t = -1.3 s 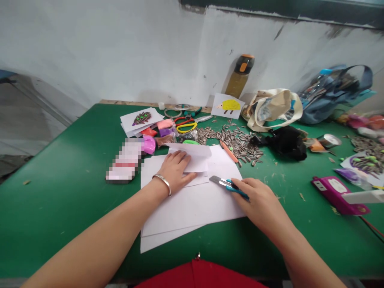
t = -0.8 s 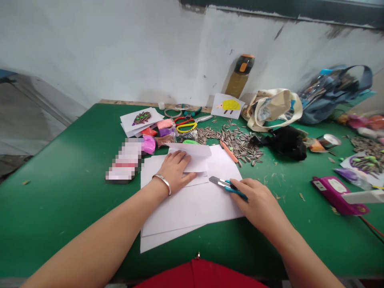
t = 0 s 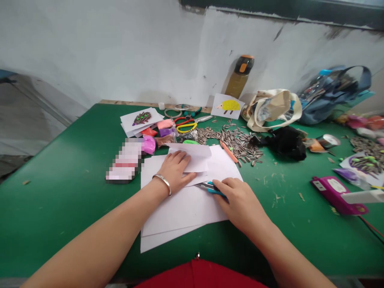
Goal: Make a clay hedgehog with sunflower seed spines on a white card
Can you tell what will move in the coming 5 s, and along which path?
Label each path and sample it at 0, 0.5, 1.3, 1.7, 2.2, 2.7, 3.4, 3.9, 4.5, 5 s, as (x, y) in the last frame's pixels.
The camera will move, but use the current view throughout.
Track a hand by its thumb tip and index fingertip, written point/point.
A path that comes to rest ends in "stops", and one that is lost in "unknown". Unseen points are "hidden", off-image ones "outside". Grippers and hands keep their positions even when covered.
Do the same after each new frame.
blue utility knife: (213, 189) (204, 191) (229, 182) (221, 168) (196, 170) (197, 177) (192, 191) (220, 172) (228, 166) (218, 160)
white paper card: (192, 176) (192, 176) (190, 177) (189, 175) (184, 176) (185, 177) (185, 176) (192, 178) (197, 159) (195, 157)
left hand: (195, 174)/(191, 158) (195, 174)/(191, 158) (195, 181)/(191, 159) (188, 166)/(189, 164) (179, 163)/(183, 164) (180, 165)/(181, 167) (181, 164)/(180, 167) (183, 168)/(181, 171) (177, 147)/(185, 159) (180, 161)/(177, 161)
right hand: (217, 193)/(211, 183) (212, 195)/(205, 185) (233, 188)/(229, 179) (220, 179)/(217, 177) (204, 179)/(202, 173) (206, 181)/(202, 180) (208, 187)/(204, 189) (229, 176)/(228, 178) (232, 170)/(231, 173) (225, 165)/(222, 167)

